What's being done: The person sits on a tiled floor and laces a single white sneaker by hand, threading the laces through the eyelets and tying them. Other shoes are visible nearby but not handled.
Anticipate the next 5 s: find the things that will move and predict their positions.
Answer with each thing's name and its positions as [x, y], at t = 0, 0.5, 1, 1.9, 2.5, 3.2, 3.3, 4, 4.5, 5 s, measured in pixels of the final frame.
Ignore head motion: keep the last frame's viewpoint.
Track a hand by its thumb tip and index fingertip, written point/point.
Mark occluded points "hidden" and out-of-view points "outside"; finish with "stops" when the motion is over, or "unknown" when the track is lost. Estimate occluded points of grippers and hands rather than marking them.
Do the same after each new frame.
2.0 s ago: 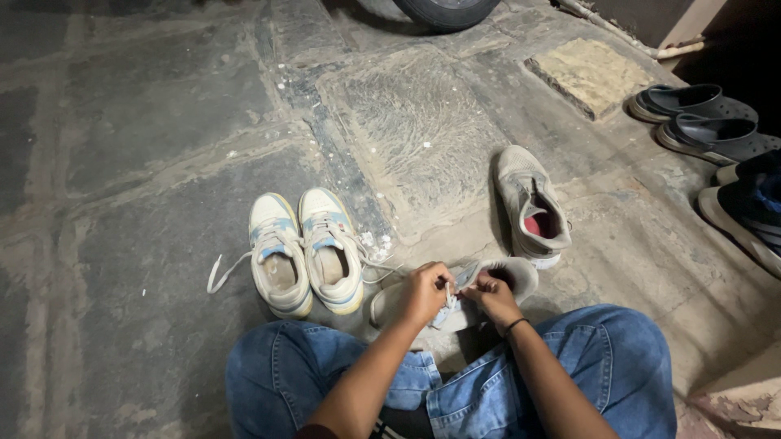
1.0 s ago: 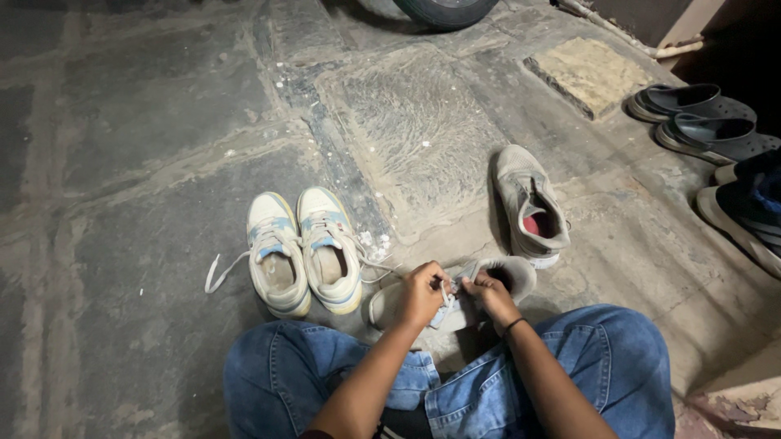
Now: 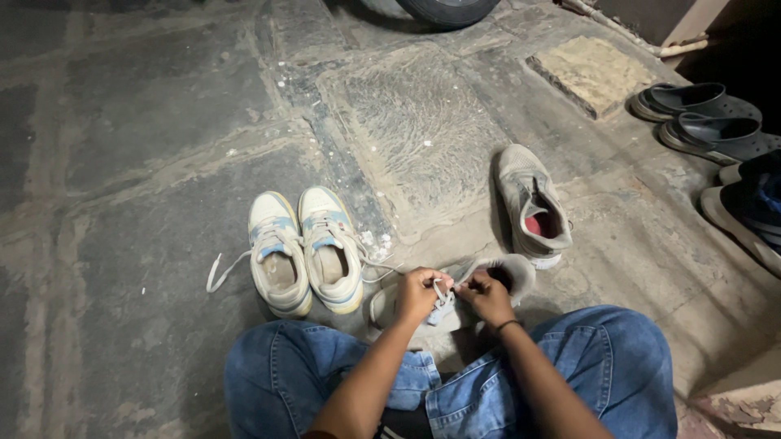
off-white shoelace: [441, 294] [441, 293] [439, 293] [436, 291] [440, 290] [447, 272] [450, 271] [454, 277] [446, 280] [448, 275]
left hand: [450, 282]/[447, 279] [449, 282]/[446, 281] [449, 281]/[446, 279] [445, 279]/[442, 274] [446, 274]/[444, 272] [441, 245]/[441, 233] [449, 246]/[450, 235] [456, 249]/[452, 237] [439, 255]/[444, 240] [439, 258]/[438, 229]

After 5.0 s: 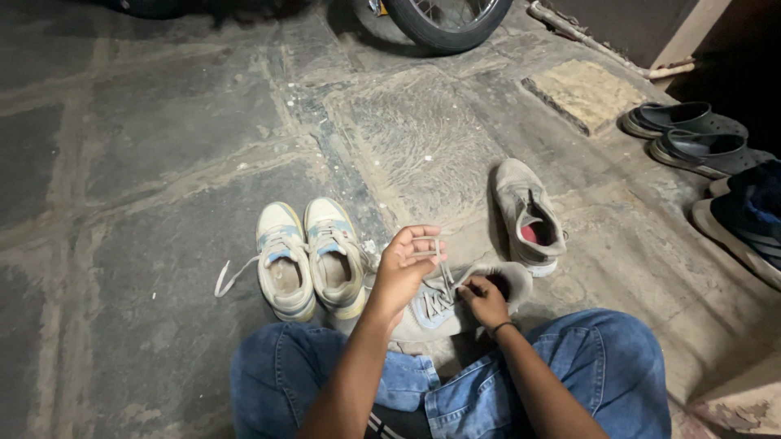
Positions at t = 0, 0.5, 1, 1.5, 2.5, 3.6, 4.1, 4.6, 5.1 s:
off-white shoelace: [444, 276] [438, 277] [435, 279] [436, 278] [432, 282] [432, 282] [430, 283] [430, 284] [429, 290]
left hand: [436, 260]/[435, 232] [434, 260]/[434, 235] [427, 263]/[428, 243] [428, 260]/[428, 245] [431, 265]/[429, 246] [429, 267]/[428, 249] [428, 269]/[428, 251] [430, 270]/[427, 252] [424, 272]/[422, 250]

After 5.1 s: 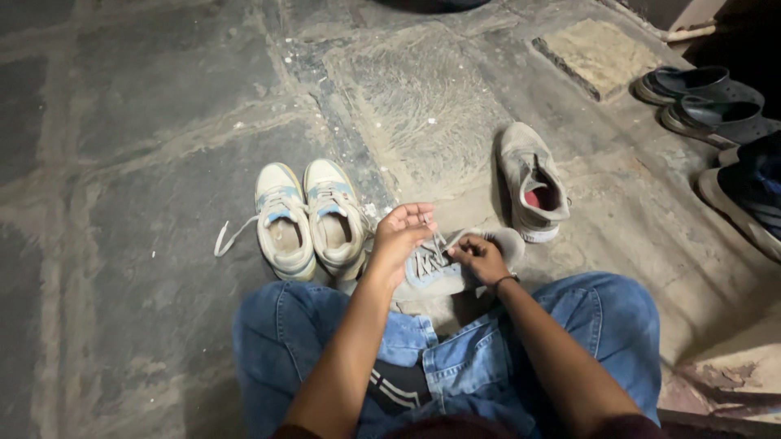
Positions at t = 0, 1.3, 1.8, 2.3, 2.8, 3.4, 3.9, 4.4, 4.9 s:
left hand: [431, 229]/[429, 208] [431, 237]/[429, 215] [431, 237]/[428, 217] [432, 239]/[431, 219] [432, 234]/[431, 219] [432, 240]/[432, 223] [434, 244]/[433, 226] stops

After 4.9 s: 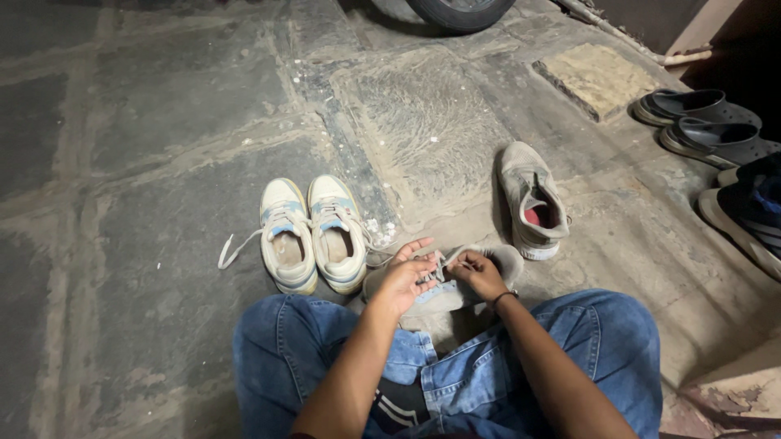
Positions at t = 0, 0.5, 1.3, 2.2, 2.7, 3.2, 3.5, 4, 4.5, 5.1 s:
left hand: [432, 264]/[429, 241] [433, 264]/[432, 244] [433, 266]/[431, 249] [437, 271]/[437, 252] [437, 276]/[437, 255] [439, 278]/[439, 259] [438, 279]/[438, 259] [428, 270]/[426, 257] [419, 266]/[416, 255] [419, 267]/[416, 255]

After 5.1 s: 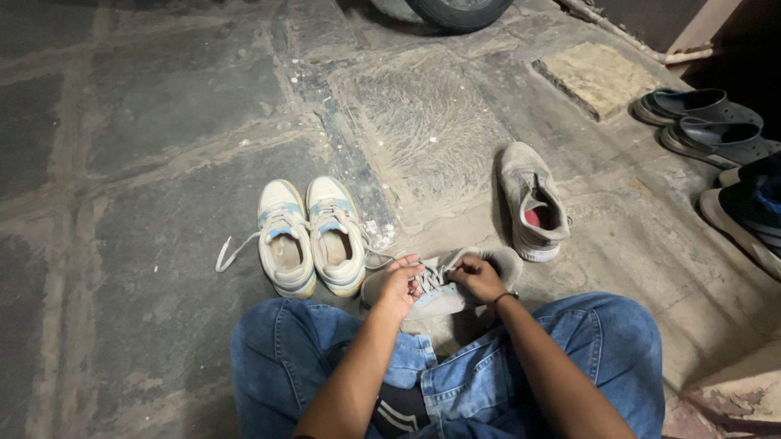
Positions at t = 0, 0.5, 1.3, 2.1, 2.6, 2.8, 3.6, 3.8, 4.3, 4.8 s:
off-white shoelace: [428, 276] [429, 274] [430, 274] [429, 271] [414, 266] [411, 265] [415, 266] [423, 269] [423, 264] [419, 255]
left hand: [419, 269]/[416, 257] [419, 269]/[417, 258] [436, 261]/[422, 274] [424, 256]/[427, 257] [393, 245]/[389, 250] [389, 241]/[384, 243] [415, 271]/[416, 271] [435, 272]/[431, 280] [432, 261]/[430, 272] [434, 254]/[437, 260]
right hand: [451, 275]/[452, 273] [456, 272]/[452, 272] [453, 269]/[451, 272] [454, 270]/[452, 273] [454, 270]/[452, 273] [454, 270]/[452, 273] [454, 270]/[452, 273] [451, 269]/[451, 272] [452, 269]/[454, 273] [431, 277]/[430, 261]

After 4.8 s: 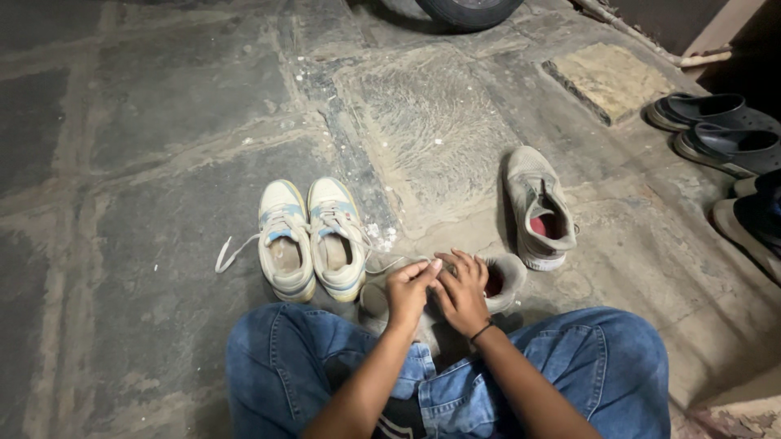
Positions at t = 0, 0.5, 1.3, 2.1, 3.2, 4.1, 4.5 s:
off-white shoelace: [421, 262] [427, 247] [402, 232] [392, 230] [436, 277] [420, 296] [419, 295]
left hand: [437, 262]/[440, 267] [441, 248]/[441, 251] [394, 197]/[392, 202] [367, 178]/[371, 178] [429, 276]/[431, 269] [423, 311]/[417, 305] [428, 313]/[423, 310]
right hand: [433, 285]/[433, 269] [437, 282]/[440, 278] [431, 295]/[429, 289] [428, 293]/[433, 280] [451, 308]/[449, 297] stops

